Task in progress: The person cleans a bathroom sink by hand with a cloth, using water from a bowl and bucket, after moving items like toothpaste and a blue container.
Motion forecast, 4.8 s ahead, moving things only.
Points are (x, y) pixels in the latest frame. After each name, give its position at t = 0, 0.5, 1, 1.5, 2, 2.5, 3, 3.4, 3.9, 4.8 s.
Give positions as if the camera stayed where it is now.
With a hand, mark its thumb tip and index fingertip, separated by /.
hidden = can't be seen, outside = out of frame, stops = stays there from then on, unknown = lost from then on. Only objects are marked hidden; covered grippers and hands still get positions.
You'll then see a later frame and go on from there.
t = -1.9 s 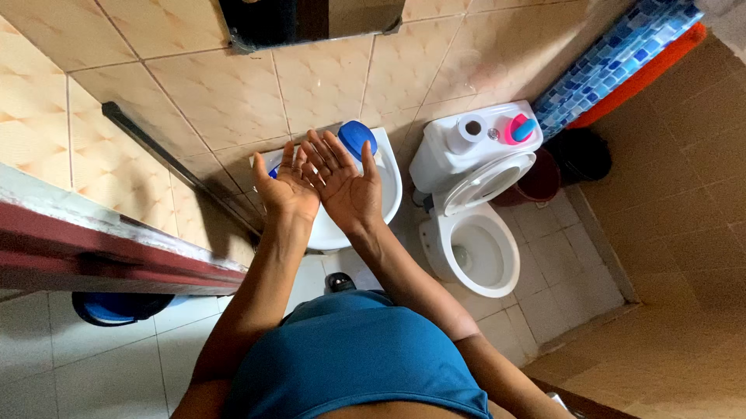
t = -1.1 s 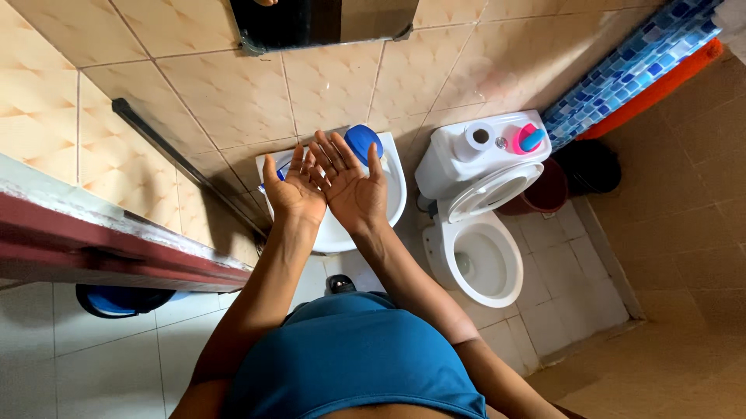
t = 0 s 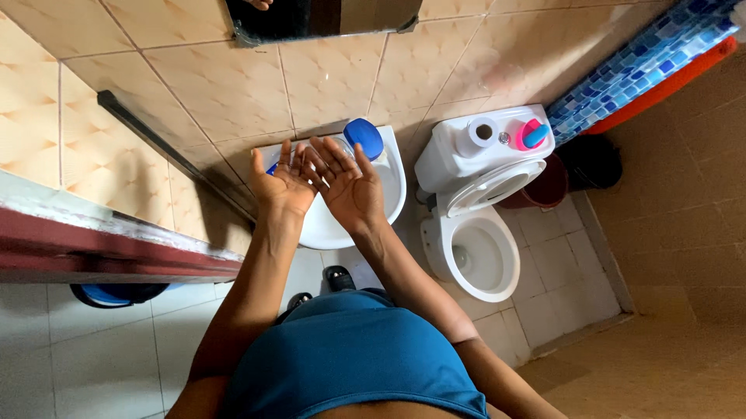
blue and white toothpaste tube: (273, 169) (273, 169) (285, 171) (299, 170) (305, 169) (307, 214) (330, 225) (385, 207) (489, 157) (474, 148)
left hand: (250, 149)/(288, 142) (251, 161)/(277, 159) (284, 182)/(280, 170) (296, 179)/(296, 183) (310, 181)/(305, 174) (300, 199)/(310, 198) (328, 215)/(331, 204) (386, 201)/(381, 194) (488, 160)/(477, 159) (476, 151)/(462, 153)
right hand: (360, 144)/(327, 140) (355, 167)/(333, 164) (372, 187)/(356, 187) (343, 193)/(336, 195) (322, 190)/(319, 194) (317, 236)/(317, 229) (330, 256)/(332, 252) (410, 228)/(415, 224) (512, 135)/(535, 141) (459, 155)/(479, 121)

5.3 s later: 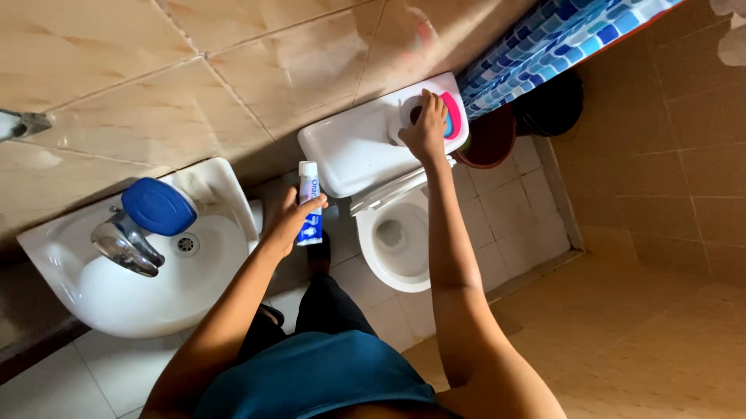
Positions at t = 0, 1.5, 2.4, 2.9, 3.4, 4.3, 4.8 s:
blue and white toothpaste tube: (309, 204) (346, 161) (346, 161) (346, 161) (346, 161) hidden hidden
toilet paper roll: (411, 118) (410, 135) (410, 135) (410, 135) (410, 135) (410, 135) hidden
translucent plastic container: hidden (148, 225) (193, 301) (266, 339) (441, 361) (574, 250) (529, 222)
blue container lid: (159, 207) (135, 219) (212, 304) (288, 343) (466, 368) (589, 249) (545, 238)
left hand: (322, 199)/(314, 195) (199, 294)/(204, 286) (175, 310)/(226, 291) (251, 341)/(296, 314) (441, 366)/(454, 336) (576, 228)/(581, 236) (523, 207)/(529, 213)
right hand: (408, 127)/(426, 89) (156, 243)/(154, 193) (291, 317)/(313, 301) (375, 401)/(381, 406) (449, 418)/outside (528, 326)/(531, 330) (513, 206)/(522, 203)

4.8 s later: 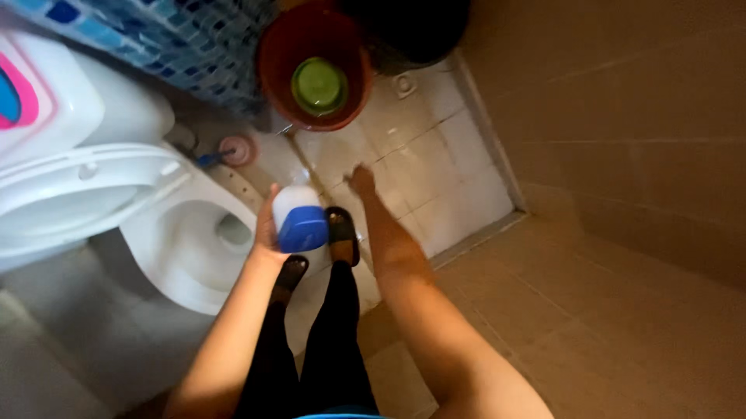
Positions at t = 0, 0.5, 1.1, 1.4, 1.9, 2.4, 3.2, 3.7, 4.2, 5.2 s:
translucent plastic container: (295, 203) (315, 199) (348, 201) (336, 213) (306, 222) (313, 205) (312, 175) (300, 160) (301, 145) (309, 158)
blue container lid: (303, 229) (325, 218) (351, 224) (332, 238) (301, 249) (313, 233) (317, 199) (309, 183) (309, 170) (316, 179)
red plastic bucket: (315, 68) (309, 85) (385, 139) (385, 171) (383, 162) (366, 148) (352, 131) (330, 108) (337, 100) (341, 117)
green and yellow plastic bowl: (318, 86) (318, 86) (356, 146) (362, 169) (350, 157) (344, 157) (361, 137) (437, 16) (413, 30) (451, 29)
left hand: (272, 185)/(301, 188) (295, 187)/(322, 188) (336, 174)/(352, 181) (338, 182)/(351, 186) (304, 188)/(320, 187) (307, 175)/(324, 174) (297, 158)/(316, 164) (283, 146)/(304, 151) (285, 130)/(305, 135) (296, 142)/(312, 147)
right hand: (327, 167)/(348, 159) (328, 111)/(331, 118) (395, 208)/(393, 210) (373, 189)/(398, 176) (343, 160)/(367, 133) (372, 158)/(384, 141) (399, 112)/(401, 103) (433, 18)/(443, 14) (433, 40)/(430, 32) (457, 39)/(466, 25)

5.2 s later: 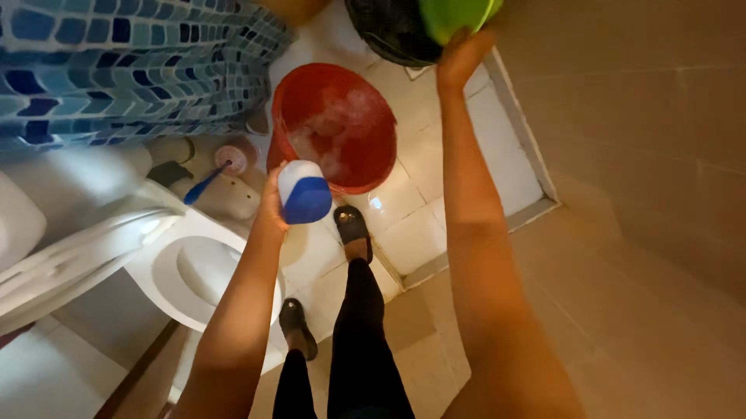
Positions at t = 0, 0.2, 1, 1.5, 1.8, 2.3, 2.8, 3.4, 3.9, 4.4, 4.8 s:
translucent plastic container: (298, 177) (299, 177) (297, 168) (316, 173) (314, 188) (306, 198) (316, 225) (286, 360) outside outside outside
blue container lid: (307, 200) (308, 202) (308, 194) (325, 199) (321, 212) (317, 221) (324, 250) (300, 394) outside outside outside
red plastic bucket: (333, 129) (340, 126) (328, 117) (346, 138) (352, 138) (334, 142) (347, 169) (317, 297) outside outside outside
green and yellow plastic bowl: (459, 14) (446, 11) (388, 48) (356, 108) (473, 19) (418, 10) (427, 55) (337, 270) outside outside outside
brown wooden door with metal handle: (146, 378) (146, 378) (146, 378) (146, 378) (146, 378) (146, 378) (146, 378) (146, 378) (146, 378) (146, 378) outside
left hand: (283, 160)/(301, 163) (282, 161)/(301, 165) (276, 155)/(298, 156) (301, 156)/(317, 159) (298, 168)/(318, 174) (288, 181)/(314, 187) (301, 204)/(324, 212) (262, 332)/(303, 331) outside outside outside
right hand: (467, 35)/(478, 18) (453, 22)/(462, 10) (425, 82)/(423, 64) (405, 128)/(412, 95) (471, 47)/(500, 25) (436, 38)/(439, 32) (449, 100)/(448, 95) (410, 300)/(400, 277) (262, 384)/(281, 369) outside outside

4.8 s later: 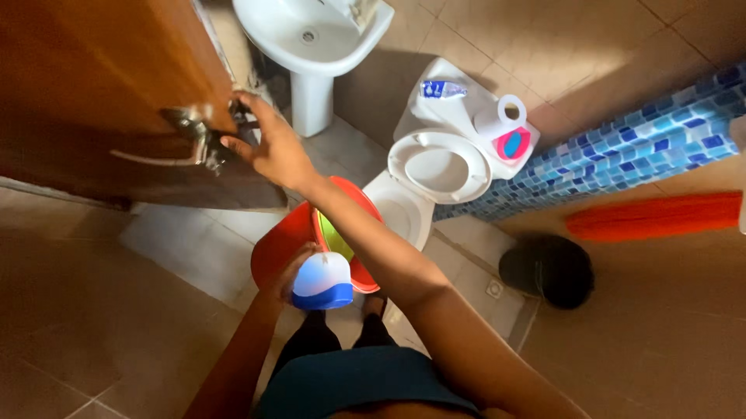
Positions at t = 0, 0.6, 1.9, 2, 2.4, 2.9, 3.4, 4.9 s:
translucent plastic container: (322, 274) (330, 292) (140, 233) (132, 231) (116, 210) (150, 200) (179, 199) (192, 222)
blue container lid: (323, 298) (327, 337) (153, 252) (144, 248) (127, 221) (157, 206) (184, 203) (200, 224)
red plastic bucket: (315, 239) (354, 249) (98, 162) (89, 152) (92, 131) (126, 147) (156, 153) (99, 35)
green and yellow plastic bowl: (335, 235) (344, 258) (150, 206) (144, 201) (156, 172) (189, 177) (219, 191) (262, 209)
brown wooden door with metal handle: (111, 105) (110, 336) outside stops
left hand: (311, 240)/(323, 244) (301, 273)/(314, 274) (116, 212)/(138, 216) (114, 213)/(134, 218) (112, 187)/(130, 194) (155, 179)/(167, 187) (188, 181)/(197, 189) (197, 200)/(206, 209)
right hand: (223, 143)/(235, 95) (187, 342)/(157, 314) (225, 196)/(251, 198) (222, 200)/(243, 211) (224, 166)/(232, 167) (252, 181)/(256, 176) (280, 199)/(287, 189) (280, 204)/(283, 198)

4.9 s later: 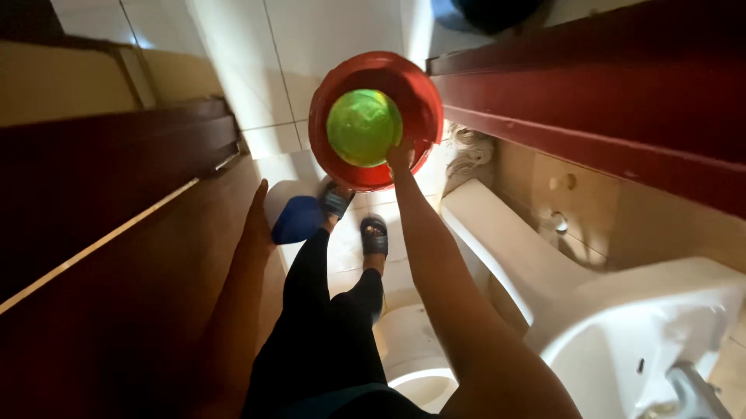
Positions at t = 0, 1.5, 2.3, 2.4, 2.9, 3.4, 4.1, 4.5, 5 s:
green and yellow plastic bowl: (364, 128) outside outside outside outside hidden hidden hidden hidden
right hand: (392, 137)/(400, 125) outside outside outside outside unknown

